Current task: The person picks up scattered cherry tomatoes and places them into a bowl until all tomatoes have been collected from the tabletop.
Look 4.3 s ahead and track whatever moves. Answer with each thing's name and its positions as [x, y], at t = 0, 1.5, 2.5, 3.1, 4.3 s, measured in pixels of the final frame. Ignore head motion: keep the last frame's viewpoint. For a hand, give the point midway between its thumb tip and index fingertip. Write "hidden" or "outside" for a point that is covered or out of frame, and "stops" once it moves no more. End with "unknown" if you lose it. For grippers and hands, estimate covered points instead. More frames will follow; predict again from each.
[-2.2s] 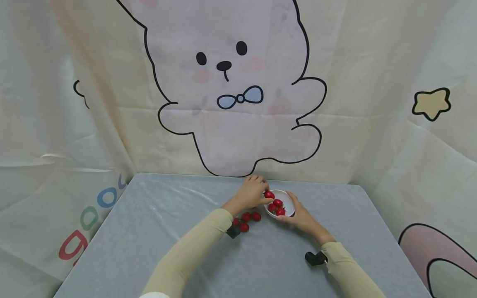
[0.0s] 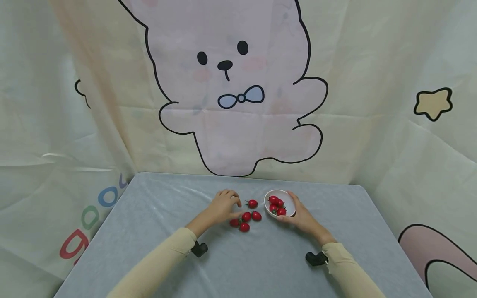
red cherry tomato: [235, 223] [234, 220] [234, 209] [246, 205] [272, 200]
left hand: [245, 212] [237, 222] [236, 213] [248, 207] [275, 203]

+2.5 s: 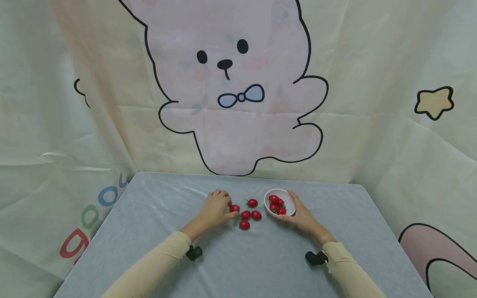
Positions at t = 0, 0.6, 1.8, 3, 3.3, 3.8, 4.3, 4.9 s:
red cherry tomato: [234, 209] [246, 204] [272, 199] stops
left hand: [236, 212] [248, 207] [275, 202] [281, 202] [278, 201] [263, 201] [250, 210] [247, 216]

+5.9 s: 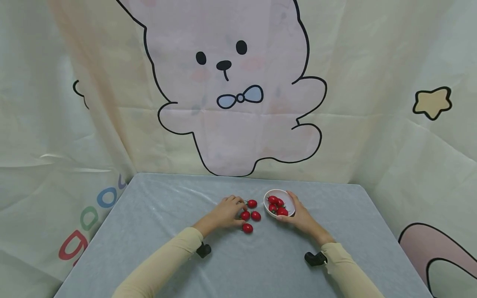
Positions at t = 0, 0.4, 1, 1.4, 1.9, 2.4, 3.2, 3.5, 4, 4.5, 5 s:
red cherry tomato: [245, 215] [245, 216] [245, 215] [246, 211] [250, 206] [263, 203] [276, 201] [276, 201] [273, 201] [272, 205] [272, 205]
left hand: [249, 217] [249, 218] [249, 217] [250, 213] [255, 208] [268, 205] [280, 204] [282, 204] [280, 204] [271, 204] [262, 212]

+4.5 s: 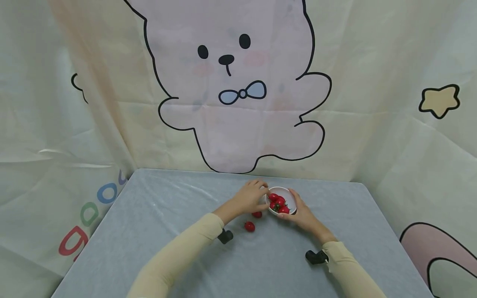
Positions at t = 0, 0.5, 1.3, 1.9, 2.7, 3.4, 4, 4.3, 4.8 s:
red cherry tomato: [250, 226] [250, 226] [250, 226] [251, 226] [250, 226] [252, 213] [264, 203] [267, 201] [270, 198]
left hand: [273, 202] [264, 210] [253, 225] [254, 229] [253, 230] [256, 217] [268, 206] [272, 203] [275, 202]

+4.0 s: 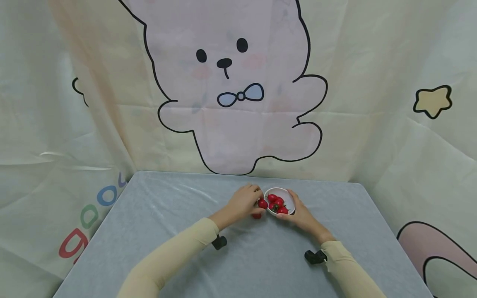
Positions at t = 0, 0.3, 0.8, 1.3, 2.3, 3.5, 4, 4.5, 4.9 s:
left hand: [267, 207] [271, 204] [273, 202] [275, 202] [275, 203] [266, 197] [256, 200] [246, 203] [250, 202]

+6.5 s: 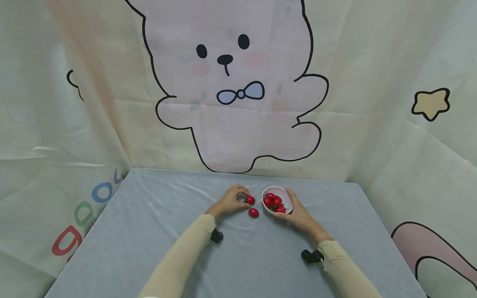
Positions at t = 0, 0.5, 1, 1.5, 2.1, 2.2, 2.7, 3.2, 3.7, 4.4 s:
red cherry tomato: [250, 200] [249, 199] [250, 198] [252, 191] [273, 186] [276, 186] [279, 192] stops
left hand: [253, 202] [253, 201] [253, 201] [257, 194] [277, 188] [280, 189] [280, 188] [268, 191] [260, 208] [257, 215]

